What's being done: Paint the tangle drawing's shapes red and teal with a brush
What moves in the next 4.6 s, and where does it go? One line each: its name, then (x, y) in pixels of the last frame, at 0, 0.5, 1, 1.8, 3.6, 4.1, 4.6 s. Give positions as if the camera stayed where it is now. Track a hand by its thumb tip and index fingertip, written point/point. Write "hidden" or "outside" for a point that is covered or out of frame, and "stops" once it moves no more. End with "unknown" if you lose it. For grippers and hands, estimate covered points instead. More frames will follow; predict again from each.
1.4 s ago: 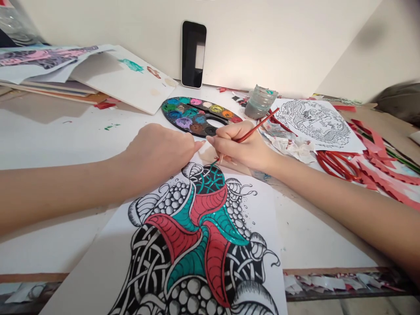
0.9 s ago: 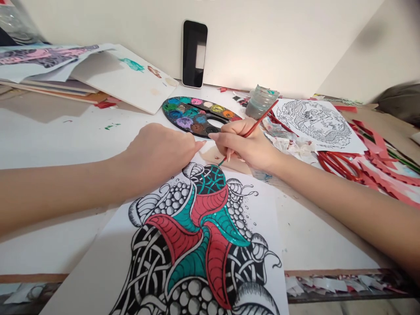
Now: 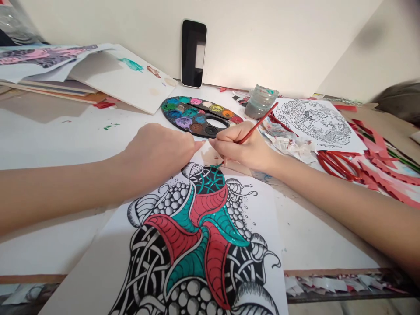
right hand: (204, 147)/(240, 152) (208, 148)/(240, 153) (206, 146)/(241, 153) (203, 145)/(238, 154) (202, 143)/(237, 152) (199, 139)/(234, 154) (197, 145)/(237, 155)

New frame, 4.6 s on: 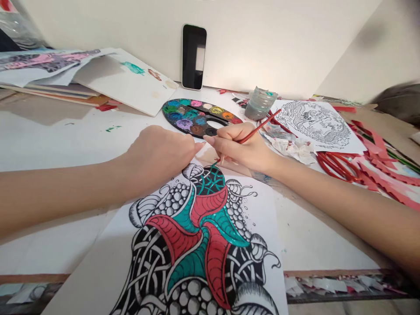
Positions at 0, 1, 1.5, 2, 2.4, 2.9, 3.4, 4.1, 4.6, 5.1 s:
thin red paintbrush: (246, 138) (224, 117) (220, 115) (215, 112) (212, 110) (214, 109) (230, 103) (241, 135) (244, 137) (245, 143)
left hand: (186, 146)/(176, 163) (181, 147)/(173, 156) (183, 146)/(174, 155) (188, 146)/(175, 157) (185, 146)/(175, 157) (177, 147)/(178, 155) (179, 147)/(176, 155) (189, 147)/(173, 157) (187, 146)/(173, 158) (192, 145)/(174, 162)
right hand: (197, 147)/(236, 156) (216, 104)/(219, 116) (211, 101)/(216, 112) unknown

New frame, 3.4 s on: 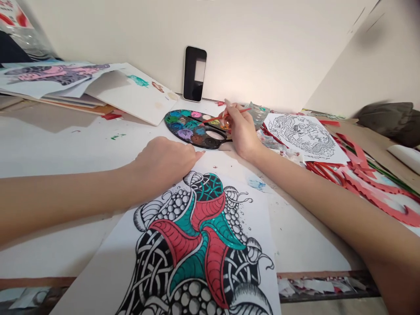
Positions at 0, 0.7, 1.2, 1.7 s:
thin red paintbrush: (227, 116) (238, 147) (240, 149) (241, 154)
left hand: (180, 155)/(176, 163) (189, 155)/(173, 164) (187, 154)/(173, 165) (192, 154)/(175, 169)
right hand: (220, 91)/(222, 117) (206, 128)/(231, 158) (196, 142)/(236, 165) (193, 157)/(237, 164)

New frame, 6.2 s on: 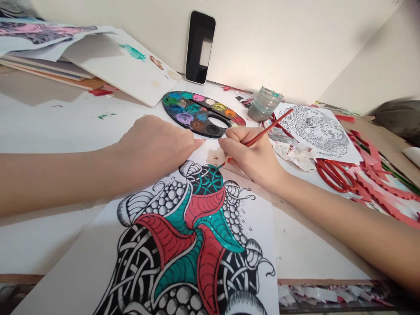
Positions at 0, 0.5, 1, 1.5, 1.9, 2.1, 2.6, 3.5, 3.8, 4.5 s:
thin red paintbrush: (255, 139) (249, 143) (247, 144) (250, 143) (252, 140) (250, 142) (248, 145) (248, 148) (247, 149) (253, 146)
left hand: (192, 143)/(174, 159) (175, 143)/(171, 154) (190, 143)/(171, 157) (191, 143)/(170, 157) (178, 142)/(171, 152) (181, 142)/(167, 155) stops
right hand: (219, 145)/(250, 154) (192, 140)/(237, 157) (196, 148)/(239, 158) (206, 150)/(240, 157) (193, 127)/(239, 153) (196, 120)/(240, 153) (200, 141)/(242, 155) (213, 148)/(243, 158) (215, 149)/(242, 159) (220, 148)/(246, 160)

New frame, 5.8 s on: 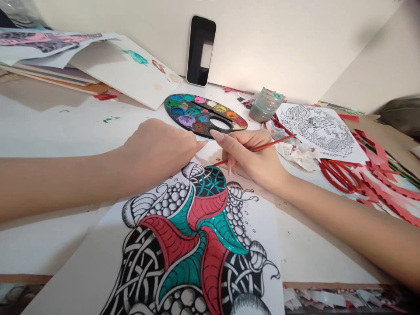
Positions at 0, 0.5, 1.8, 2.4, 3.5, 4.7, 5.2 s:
thin red paintbrush: (253, 151) (251, 149) (251, 148) (262, 140) (217, 108) (218, 109) (232, 120)
left hand: (184, 145)/(173, 157) (185, 145)/(169, 157) (185, 146)/(168, 157) (184, 146)/(172, 158) (199, 143)/(177, 157) (201, 145)/(174, 158) (191, 142)/(168, 156)
right hand: (196, 135)/(234, 168) (198, 131)/(231, 165) (200, 131)/(229, 166) (214, 113)/(241, 156) (200, 85)/(213, 112) (197, 87)/(208, 116) unknown

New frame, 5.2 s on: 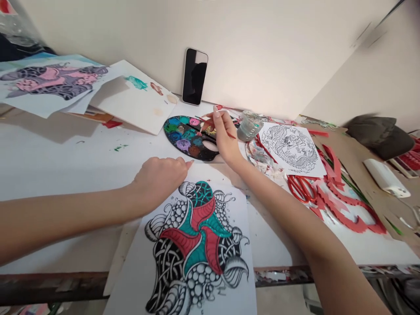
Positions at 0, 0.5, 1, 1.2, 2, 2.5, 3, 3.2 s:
thin red paintbrush: (219, 153) (236, 183) (229, 189) stops
left hand: (187, 165)/(169, 176) (171, 165)/(163, 178) (179, 165)/(162, 184) (179, 163)/(166, 185) stops

